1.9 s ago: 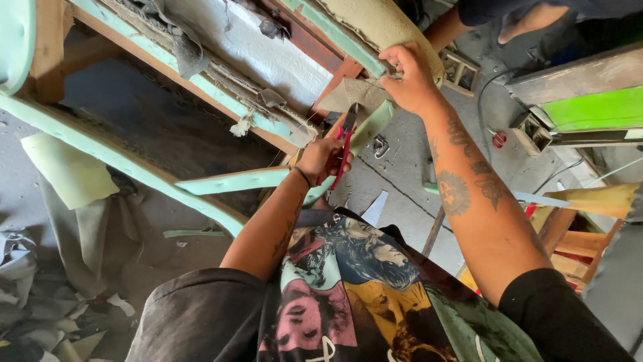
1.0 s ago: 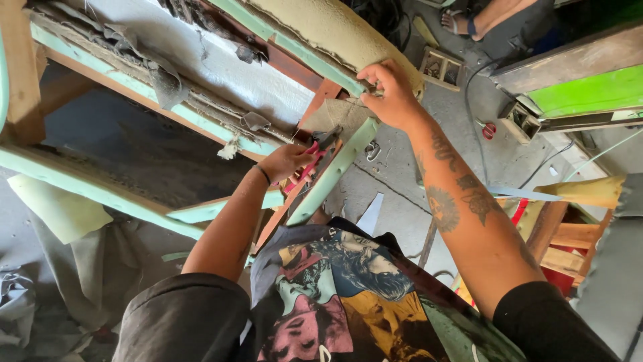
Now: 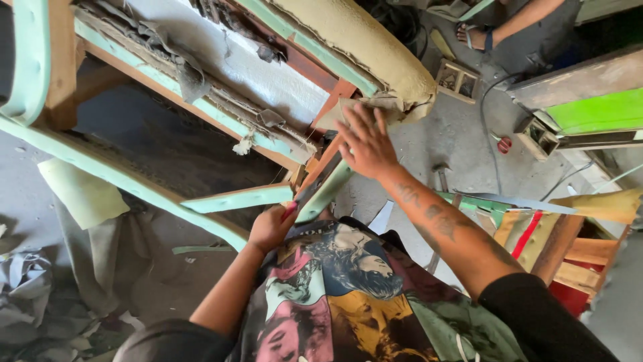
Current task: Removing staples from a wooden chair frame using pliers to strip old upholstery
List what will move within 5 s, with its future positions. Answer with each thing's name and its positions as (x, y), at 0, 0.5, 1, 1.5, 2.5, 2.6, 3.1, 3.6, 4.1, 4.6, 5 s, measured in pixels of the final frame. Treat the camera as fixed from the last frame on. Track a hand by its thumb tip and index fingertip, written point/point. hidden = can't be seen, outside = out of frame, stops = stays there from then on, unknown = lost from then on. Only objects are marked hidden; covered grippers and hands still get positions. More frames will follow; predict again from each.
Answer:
pink-handled cutting pliers: (292, 206) (227, 233) (232, 254) (227, 291) (322, 299) (325, 298) (319, 278) (289, 254) (219, 234) (255, 201) (324, 139)
left hand: (299, 216)/(286, 220) (237, 230)/(243, 241) (241, 253)/(243, 264) (235, 293)/(240, 299) (320, 295)/(324, 294) (322, 296)/(324, 293) (318, 273)/(316, 274) (289, 250)/(288, 247) (223, 233)/(233, 232) (259, 203)/(267, 199) (341, 153)/(339, 149)
right hand: (339, 140)/(333, 119) (327, 138)/(335, 129) (325, 132)/(336, 129) (323, 117)/(340, 109) (328, 156)/(355, 131) (327, 155)/(351, 126) (337, 133)/(328, 123) (346, 79)/(328, 53) (348, 75)/(337, 59) (385, 86)/(364, 57) (384, 76)/(370, 60)

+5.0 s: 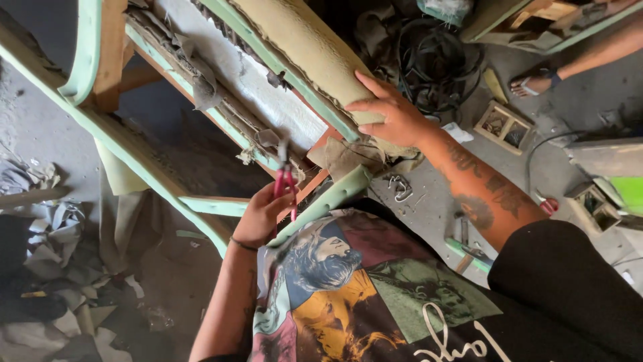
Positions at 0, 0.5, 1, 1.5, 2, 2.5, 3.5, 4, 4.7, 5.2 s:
pink-handled cutting pliers: (284, 176) (337, 175) (343, 171) (354, 167) (355, 169) (351, 168) (353, 169) (353, 169) (344, 166) (343, 167)
left hand: (296, 193)/(300, 188) (333, 192)/(335, 196) (336, 190)/(344, 190) (347, 179)/(355, 180) (345, 178)/(356, 181) (340, 174)/(355, 180) (347, 171)/(356, 183) (362, 182)/(362, 190) (340, 184)/(338, 180) (338, 185)/(335, 178)
right hand: (360, 126)/(346, 109) (376, 145)/(350, 105) (370, 137)/(353, 109) (374, 129)/(353, 108) stops

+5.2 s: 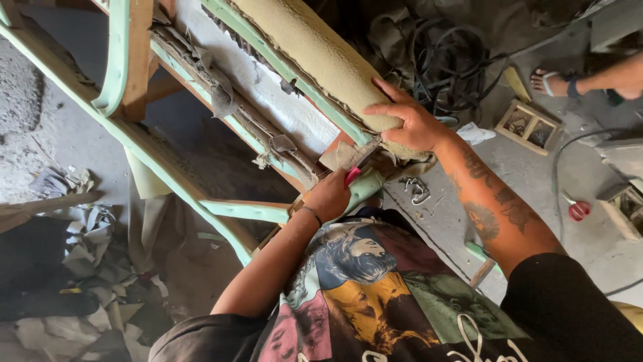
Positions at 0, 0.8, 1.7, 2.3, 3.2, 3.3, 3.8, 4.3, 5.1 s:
pink-handled cutting pliers: (355, 171) (349, 168) (374, 179) (394, 184) (404, 165) (405, 167) (397, 164) stops
left hand: (349, 189)/(347, 182) (349, 178)/(346, 165) (375, 207)/(386, 184) (391, 199)/(409, 176) (405, 179)/(414, 154) (405, 182)/(414, 157) (398, 186)/(410, 153) (410, 182)/(414, 151) (417, 162)/(425, 169)
right hand: (383, 134)/(365, 111) (398, 114)/(378, 81) (393, 144)/(367, 90) (390, 140)/(368, 87) (392, 136)/(373, 86) (392, 138)/(373, 85) (394, 137)/(375, 84) (394, 136)/(376, 85) (394, 132)/(377, 88)

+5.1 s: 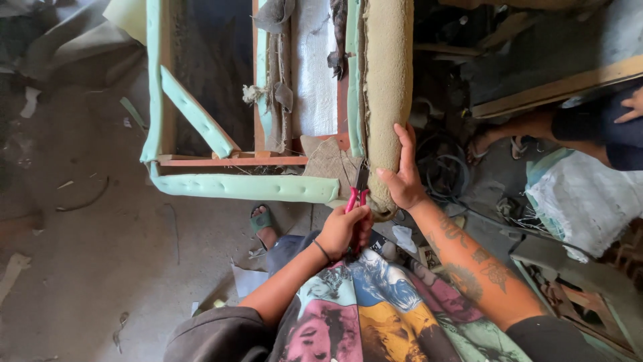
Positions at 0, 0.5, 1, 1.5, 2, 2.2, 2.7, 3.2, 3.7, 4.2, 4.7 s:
pink-handled cutting pliers: (358, 197) (353, 196) (352, 207) (361, 202) (360, 196) (363, 195) (357, 191) (324, 172) (339, 190) (321, 165) (320, 150)
left hand: (371, 208)/(371, 219) (357, 203)/(354, 207) (355, 226)/(358, 211) (351, 207)/(381, 205) (359, 201)/(379, 211) (371, 200)/(378, 214) (372, 208)/(370, 223) (302, 188)/(301, 187) (342, 207)/(341, 217) (316, 176)/(312, 175) (310, 156)/(304, 157)
right hand: (380, 169)/(400, 125) (380, 170)/(400, 128) (382, 171)/(401, 129) (381, 169)/(401, 125) (379, 170)/(398, 126) (381, 170)/(400, 126) (380, 171)/(398, 129) (381, 171)/(400, 132) (379, 171)/(397, 131) (379, 172)/(397, 132) (358, 165)/(392, 125)

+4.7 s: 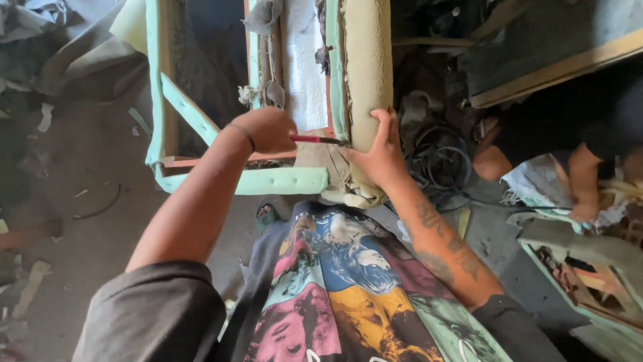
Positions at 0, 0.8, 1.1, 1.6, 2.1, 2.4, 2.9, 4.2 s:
pink-handled cutting pliers: (306, 139) (285, 122) (299, 196) (336, 184) (317, 199) (319, 200) (342, 182) (294, 171)
left hand: (296, 145)/(292, 147) (268, 133)/(270, 133) (306, 230)/(307, 200) (342, 216)/(330, 184) (333, 216)/(311, 195) (335, 217)/(312, 199) (348, 214)/(338, 181) (287, 192)/(300, 174)
right hand: (343, 152)/(373, 111) (352, 159)/(366, 110) (359, 158)/(365, 110) (362, 164)/(374, 106) (367, 173)/(375, 108) (367, 173)/(375, 108) (362, 170)/(372, 109) (335, 134)/(340, 127)

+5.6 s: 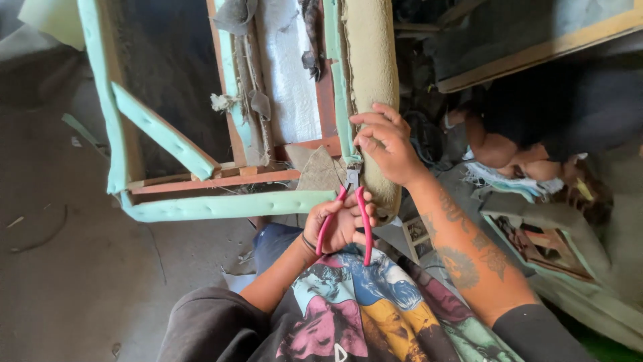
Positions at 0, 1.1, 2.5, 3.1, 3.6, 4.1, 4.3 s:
pink-handled cutting pliers: (350, 199) (338, 191) (332, 171) outside (24, 99) (342, 215) (348, 209)
left hand: (339, 200)/(373, 193) (338, 209)/(340, 209) (319, 183)/(316, 186) outside (44, 125)/(60, 104) (317, 236)/(357, 214) (323, 234)/(366, 210)
right hand: (359, 138)/(355, 145) (397, 131)/(387, 114) (417, 166)/(413, 156) (412, 177)/(412, 172) (394, 160)/(401, 157) (393, 165)/(400, 155) (392, 170)/(398, 155)

